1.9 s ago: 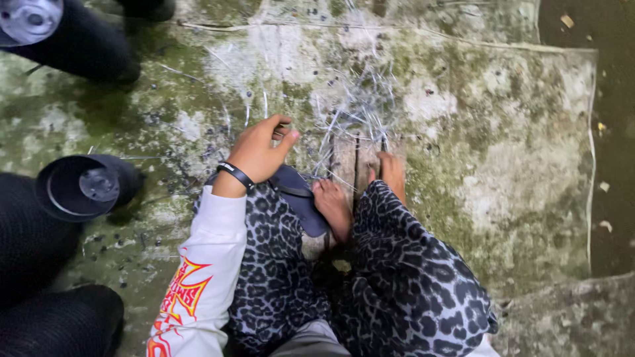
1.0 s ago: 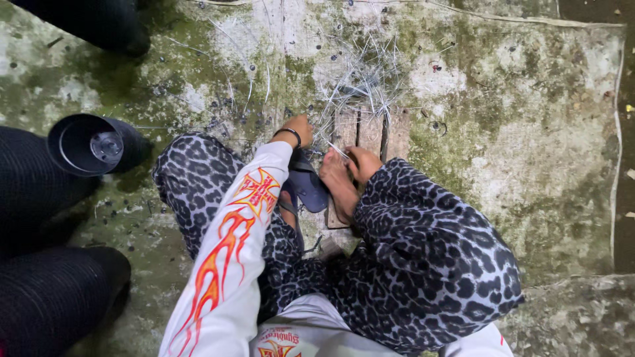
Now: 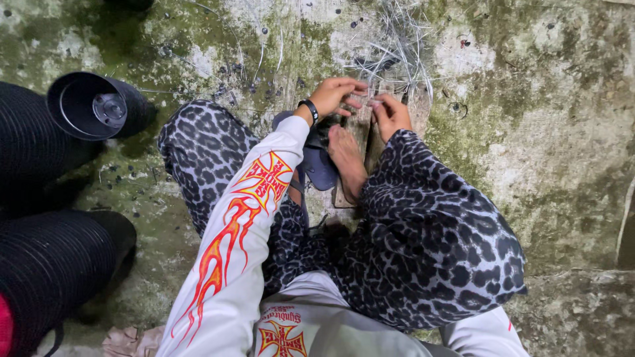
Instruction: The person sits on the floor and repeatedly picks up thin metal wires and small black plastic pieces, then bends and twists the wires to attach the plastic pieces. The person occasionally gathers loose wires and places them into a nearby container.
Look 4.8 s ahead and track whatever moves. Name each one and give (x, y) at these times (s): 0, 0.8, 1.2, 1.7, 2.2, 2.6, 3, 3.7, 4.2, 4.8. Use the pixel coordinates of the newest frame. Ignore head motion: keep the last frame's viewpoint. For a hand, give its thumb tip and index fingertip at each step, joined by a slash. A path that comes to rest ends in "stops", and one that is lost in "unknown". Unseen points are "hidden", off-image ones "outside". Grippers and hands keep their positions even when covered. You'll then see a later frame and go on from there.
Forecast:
bunch of thin metal wires: (365, 100) (372, 93) (371, 91) (375, 89) (375, 92) (378, 85) (381, 89) (377, 91) (384, 79) (433, 7)
left hand: (351, 88)/(363, 87) (357, 83)/(366, 71) (359, 92)/(374, 71) (365, 84)/(364, 77) (366, 85)/(367, 80) (367, 85)/(365, 80) (372, 88)/(371, 84) (342, 104)/(361, 93) (368, 60)/(384, 60) (423, 2)/outside
right hand: (374, 106)/(372, 106) (380, 99)/(376, 100) (378, 101)/(377, 97) (384, 99)/(381, 97) (381, 99)/(379, 96) (391, 93)/(389, 94) (392, 95)/(389, 95) (392, 98)/(390, 97) (392, 96)/(391, 94) (444, 17)/(439, 20)

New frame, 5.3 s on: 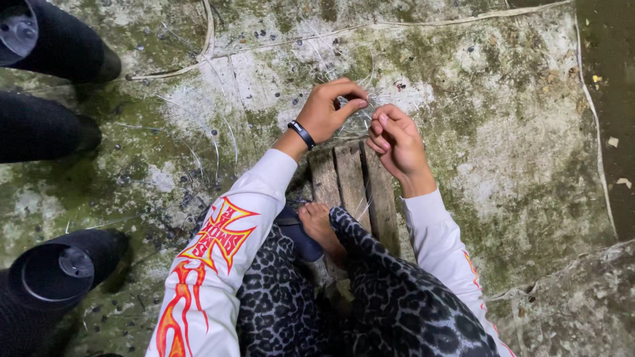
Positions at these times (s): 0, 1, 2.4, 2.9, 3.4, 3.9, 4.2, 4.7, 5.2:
bunch of thin metal wires: (369, 109) (367, 113) (369, 109) (372, 108) (371, 112) (369, 122) (366, 110) stops
left hand: (364, 103)/(363, 98) (362, 113)/(362, 104) (364, 118)/(364, 106) (361, 115)/(370, 104) (357, 117)/(364, 110) (353, 141)/(357, 137) (349, 115)/(348, 114) (358, 115)/(360, 107) (357, 116)/(355, 110)

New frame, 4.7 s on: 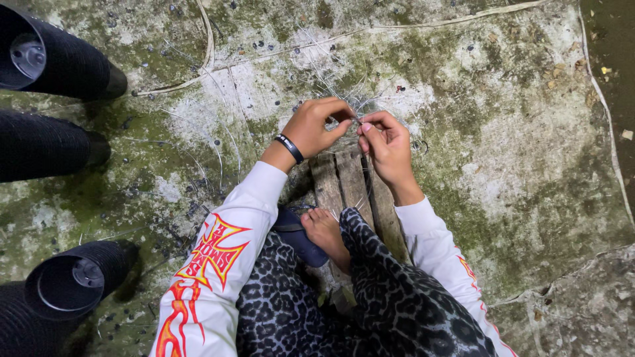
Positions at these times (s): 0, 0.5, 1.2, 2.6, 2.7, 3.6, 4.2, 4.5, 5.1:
bunch of thin metal wires: (357, 121) (358, 120) (361, 128) (370, 206) (375, 206) (308, 205) (248, 241) (214, 270) (216, 301)
left hand: (348, 123)/(350, 115) (347, 124)/(345, 119) (354, 132)/(356, 127) (351, 255)/(350, 253) (353, 244)/(358, 238) (277, 184)/(280, 184) (230, 232)/(237, 220) (165, 268)/(185, 261) outside
right hand: (366, 125)/(362, 122) (372, 123)/(368, 119) (371, 123)/(367, 120) (435, 157)/(439, 155) (442, 160)/(451, 156) (337, 236)/(333, 233) (294, 257)/(312, 258) (265, 264)/(280, 262) (246, 225)/(266, 227)

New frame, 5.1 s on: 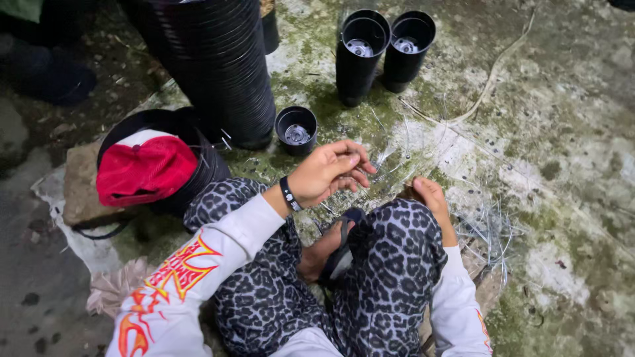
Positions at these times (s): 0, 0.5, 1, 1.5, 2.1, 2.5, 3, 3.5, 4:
bunch of thin metal wires: (389, 177) (363, 193) (367, 211) (362, 192) (348, 190) (345, 201) (330, 201) (340, 161) (344, 161)
left hand: (354, 158)/(363, 159) (314, 215)/(321, 199) (313, 259)/(320, 266) (289, 233)/(290, 230) (278, 225)/(275, 226) (293, 237)/(288, 239) (279, 225)/(277, 235) (292, 175)/(288, 188) (295, 176)/(289, 188)
right hand: (418, 182)/(419, 198) (445, 178)/(446, 196) (439, 163)/(435, 174) (438, 156)/(433, 168) (413, 165)/(416, 155) (395, 155)/(399, 172) (399, 149)/(405, 166) (400, 169)/(403, 170) (409, 160)/(408, 156)

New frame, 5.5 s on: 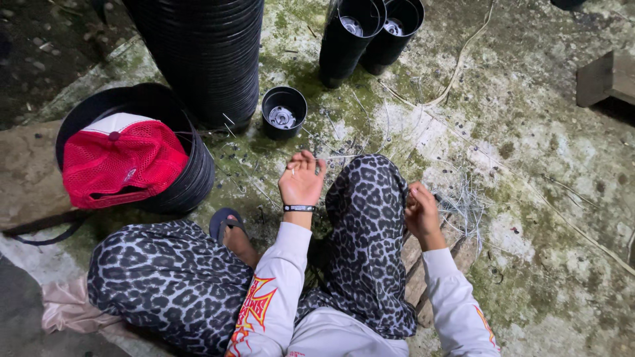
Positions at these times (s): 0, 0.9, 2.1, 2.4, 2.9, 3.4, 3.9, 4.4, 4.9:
bunch of thin metal wires: (345, 158) (347, 193) (355, 194) (360, 203) (358, 185) (358, 191) (306, 226) (324, 250) (300, 273)
left hand: (294, 159)/(291, 167) (304, 213)/(304, 222) (305, 184)/(304, 191) (318, 170)/(318, 174) (300, 185)/(300, 190) (238, 185)/(236, 192) (201, 213)/(207, 205) (215, 226)/(222, 214) (236, 270)/(246, 269)
right hand: (415, 188)/(413, 191) (403, 179)/(399, 190) (393, 203)/(396, 219) (397, 230)/(398, 245) (419, 171)/(413, 181) (456, 175)/(460, 188) (392, 238)/(397, 242) (412, 260)/(411, 262) (362, 283)/(355, 275)

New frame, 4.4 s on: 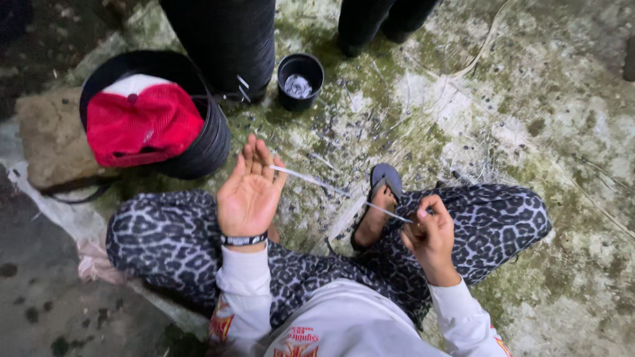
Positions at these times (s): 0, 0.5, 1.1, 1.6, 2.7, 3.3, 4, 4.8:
bunch of thin metal wires: (337, 190) (264, 236) (144, 130) (184, 106) (219, 122) (202, 118) (220, 113) (225, 107)
left hand: (237, 157)/(244, 146) (255, 203)/(264, 202) (203, 189)/(212, 199) (209, 185)/(214, 175) (191, 182)/(175, 163) (189, 163)/(174, 142) (195, 167)/(183, 145) (199, 167)/(186, 145)
right hand: (423, 209)/(422, 212) (372, 233)/(366, 226) (344, 182)/(343, 194) (324, 173)/(323, 178) (263, 185)/(257, 168) (257, 182)/(247, 166) (274, 162)/(273, 155) (299, 151)/(299, 144)

